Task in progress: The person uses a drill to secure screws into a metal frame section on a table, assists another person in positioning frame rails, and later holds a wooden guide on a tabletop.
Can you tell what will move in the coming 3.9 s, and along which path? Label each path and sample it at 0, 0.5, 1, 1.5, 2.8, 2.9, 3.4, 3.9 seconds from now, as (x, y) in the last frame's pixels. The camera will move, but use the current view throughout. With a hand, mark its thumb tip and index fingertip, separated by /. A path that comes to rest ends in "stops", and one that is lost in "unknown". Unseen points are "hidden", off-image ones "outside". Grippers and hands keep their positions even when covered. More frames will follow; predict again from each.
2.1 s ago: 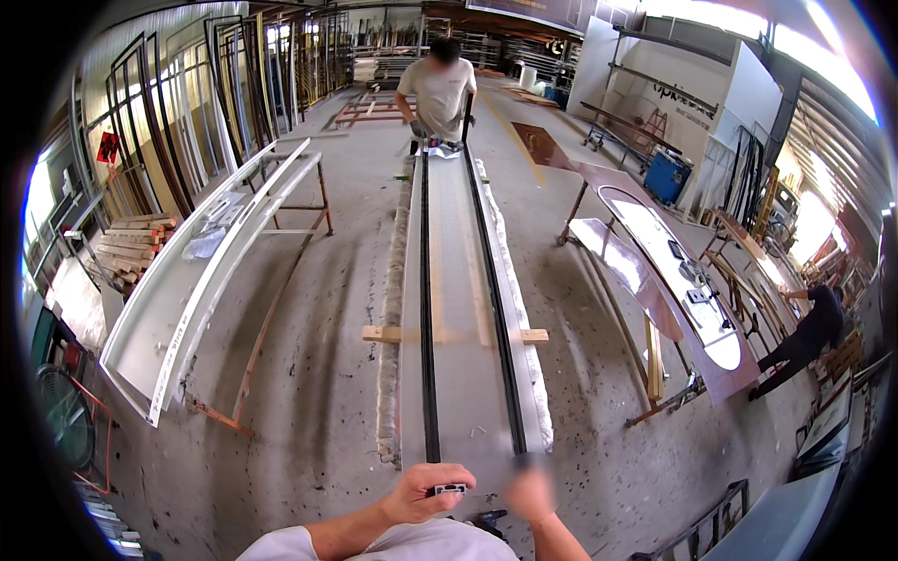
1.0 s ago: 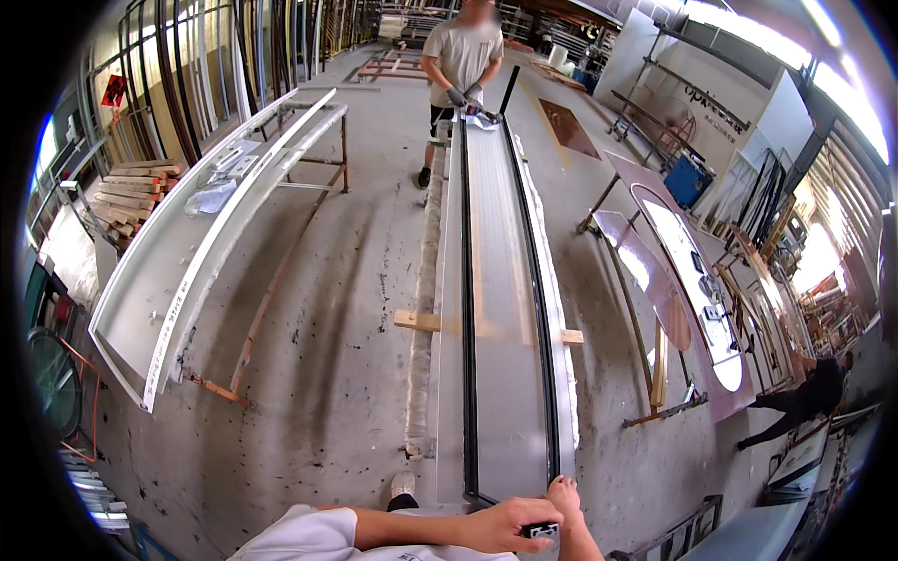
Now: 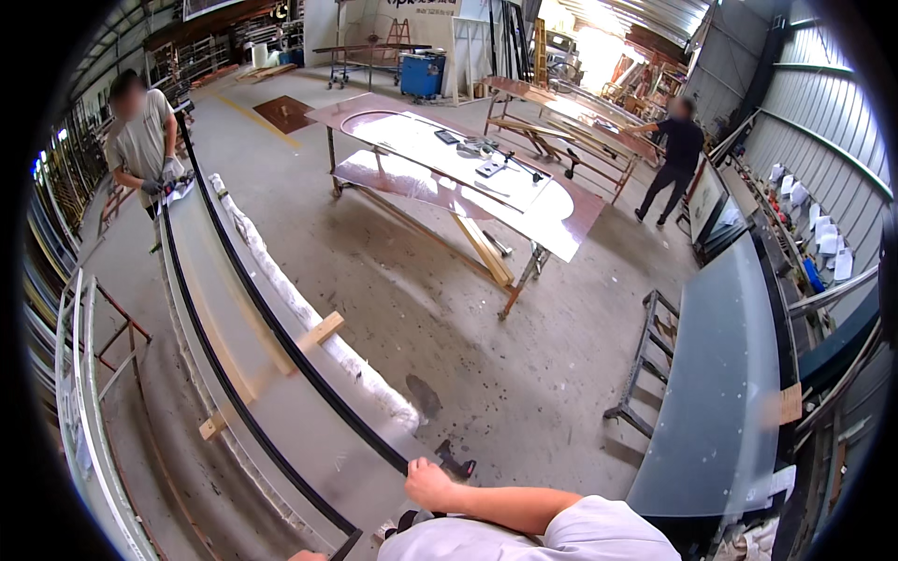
black L-shaped metal frame section: (229, 393) (239, 389) (227, 387) (211, 393) (201, 403) stops
left hand: outside outside outside/(347, 559) outside/(364, 541) (370, 551)/(365, 539) stops
right hand: (421, 489)/(423, 481) (416, 493)/(415, 484) (417, 482)/(419, 477) (420, 480)/(429, 466) (418, 483)/(413, 446) (418, 483)/(413, 446) (418, 469)/(418, 454) (418, 461)/(417, 457)

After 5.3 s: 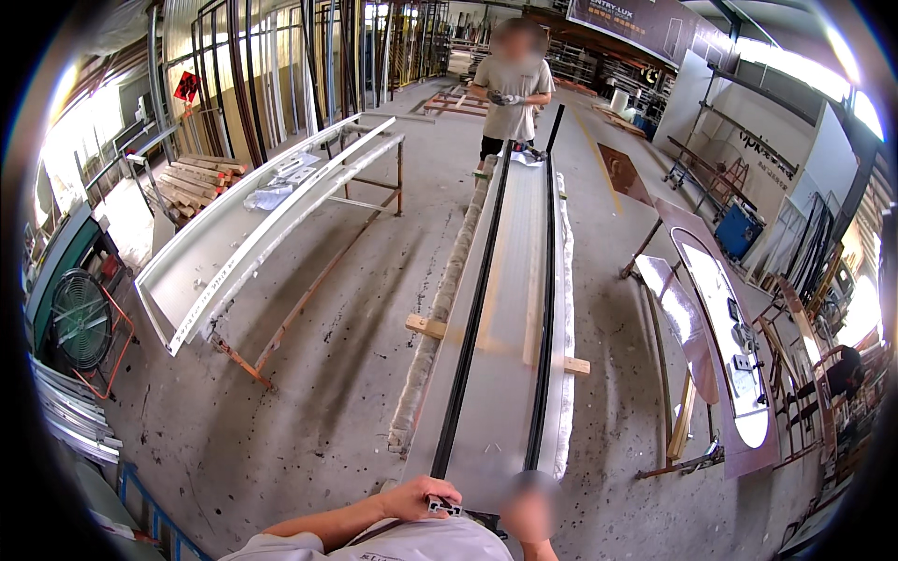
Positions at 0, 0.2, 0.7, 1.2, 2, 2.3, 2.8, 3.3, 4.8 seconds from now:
black L-shaped metal frame section: (474, 314) (475, 314) (475, 311) (499, 332) (501, 319) (502, 322) (506, 340) (509, 341) (490, 308)
left hand: (446, 517)/(458, 505) (445, 515)/(460, 505) (441, 518)/(455, 506) (434, 509)/(439, 502) (430, 501)/(439, 497) (431, 500)/(440, 496) (435, 505)/(442, 498) (440, 504)/(446, 496) (430, 526)/(447, 504)
right hand: (515, 501)/(516, 500) (514, 502)/(517, 501) (510, 502)/(513, 503) (504, 505)/(507, 503) (504, 503)/(522, 490) (547, 482)/(560, 459) unknown

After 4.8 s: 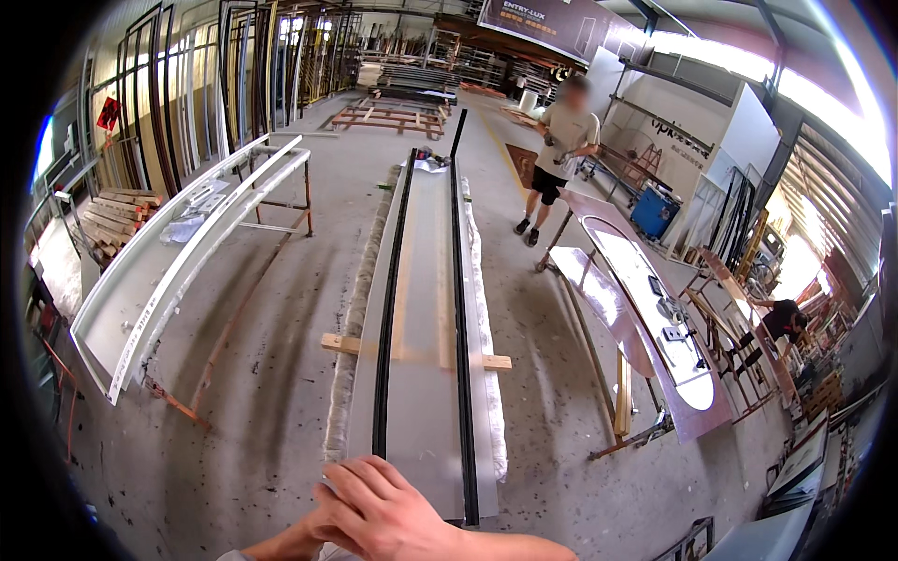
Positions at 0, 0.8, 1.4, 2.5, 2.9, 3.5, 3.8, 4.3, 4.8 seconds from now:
black L-shaped metal frame section: (387, 317) (386, 320) (378, 330) (371, 336) (368, 323) (363, 328) stops
left hand: (378, 540)/(387, 516) (386, 538)/(394, 513) (391, 528)/(400, 514) (363, 496)/(371, 497) (360, 503)/(366, 497) (355, 499)/(357, 495) (351, 499)/(352, 495) stops
right hand: (333, 542)/(329, 498) (331, 525)/(323, 487) (367, 529)/(366, 500) (431, 516)/(445, 501) (455, 514)/(471, 501) (513, 506)/(505, 503) (511, 504)/(501, 506) stops

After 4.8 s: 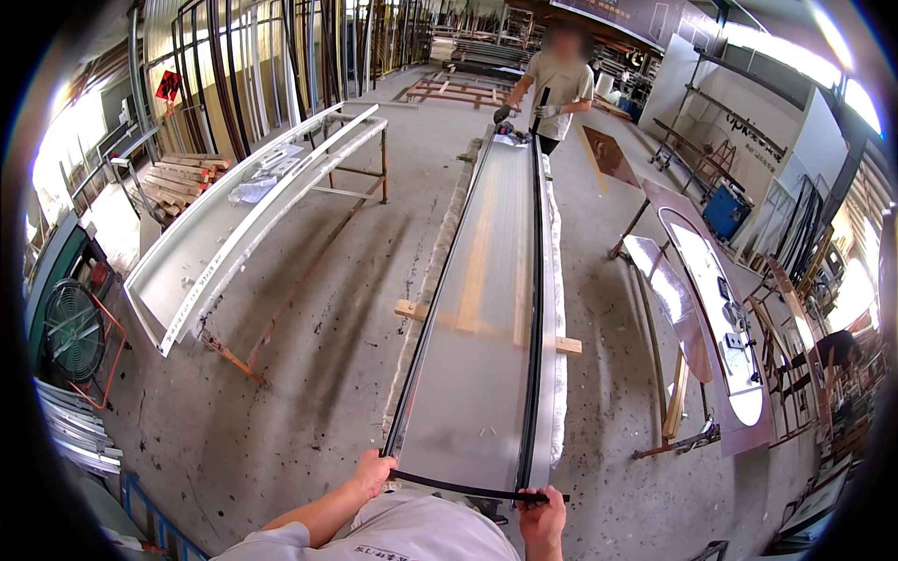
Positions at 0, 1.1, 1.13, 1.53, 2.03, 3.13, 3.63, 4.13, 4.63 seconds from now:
black L-shaped metal frame section: (435, 297) (420, 299) (420, 300) (427, 314) (430, 316) (433, 305) (435, 302) (432, 300) (429, 305)
black L-shaped metal frame section: (537, 311) (537, 311) (537, 311) (537, 311) (537, 311) (537, 311) (555, 317) (573, 320) (575, 286)
left hand: (396, 465)/(396, 462) (370, 479)/(369, 483) (372, 481)/(371, 484) (379, 477)/(385, 484) (385, 470)/(395, 476) (395, 498)/(396, 479) (398, 498)/(398, 481) (398, 438)/(385, 440) (405, 420)/(394, 427)
right hand: (551, 490)/(543, 494) (512, 512)/(507, 511) (513, 513)/(508, 512) (532, 507)/(523, 511) (534, 498)/(522, 499) (543, 462)/(561, 458) (517, 442)/(536, 437) (510, 442)/(530, 435) (516, 454)/(533, 449)

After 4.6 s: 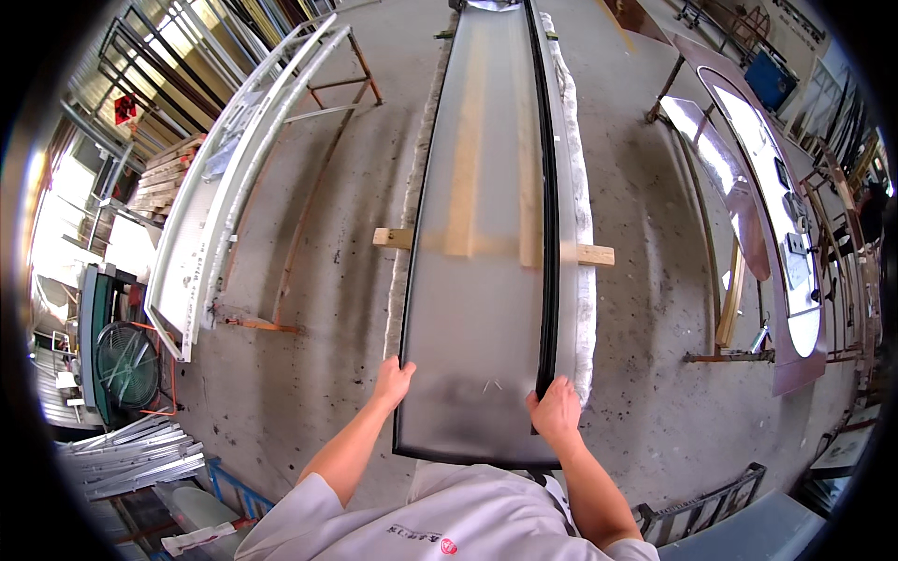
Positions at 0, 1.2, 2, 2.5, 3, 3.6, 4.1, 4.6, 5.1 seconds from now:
black L-shaped metal frame section: (551, 233) (603, 222) (581, 227) (579, 246) (578, 259) (575, 262) (576, 253) (574, 251) (576, 246)
left hand: (411, 365)/(402, 373) (407, 364)/(400, 366) (404, 425)/(399, 426) (398, 428)/(393, 425) (395, 429)/(396, 427) (398, 431)/(399, 428) (401, 433)/(400, 430) (406, 460)/(396, 441) (408, 450)/(399, 435)
right hand: (534, 397)/(554, 391) (586, 402)/(588, 399) (574, 397)/(583, 387) (561, 404)/(573, 397) (558, 398)/(560, 402) (554, 399)/(560, 404) (559, 417)/(565, 415) (545, 470)/(562, 443) (547, 464)/(563, 448)

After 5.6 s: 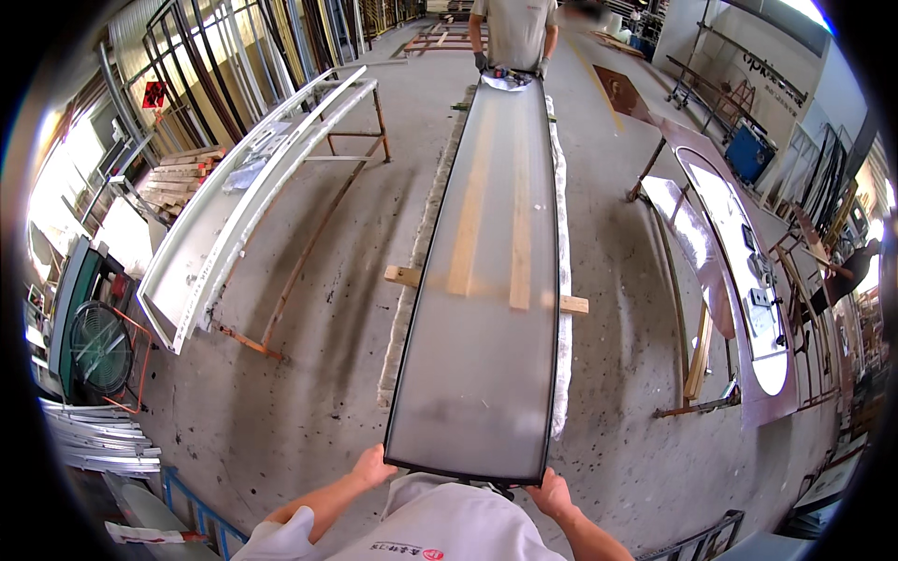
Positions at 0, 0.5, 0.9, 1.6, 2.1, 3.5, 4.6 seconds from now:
black L-shaped metal frame section: (427, 264) (428, 260) (418, 257) (424, 256) (384, 242) (443, 251) (446, 275)
black L-shaped metal frame section: (557, 280) (561, 279) (551, 275) (589, 268) (579, 258) (541, 263) (545, 289)
left hand: (396, 468)/(393, 455) (399, 460)/(392, 450) (383, 425)/(379, 432) (399, 432)/(399, 437) (342, 432)/(343, 438) (416, 431)/(423, 438) (424, 439)/(424, 444)
right hand: (526, 485)/(544, 477) (524, 470)/(534, 465) (526, 447)/(529, 458) (588, 441)/(585, 451) (573, 447)/(568, 456) (525, 458)/(518, 465) (531, 456)/(548, 452)

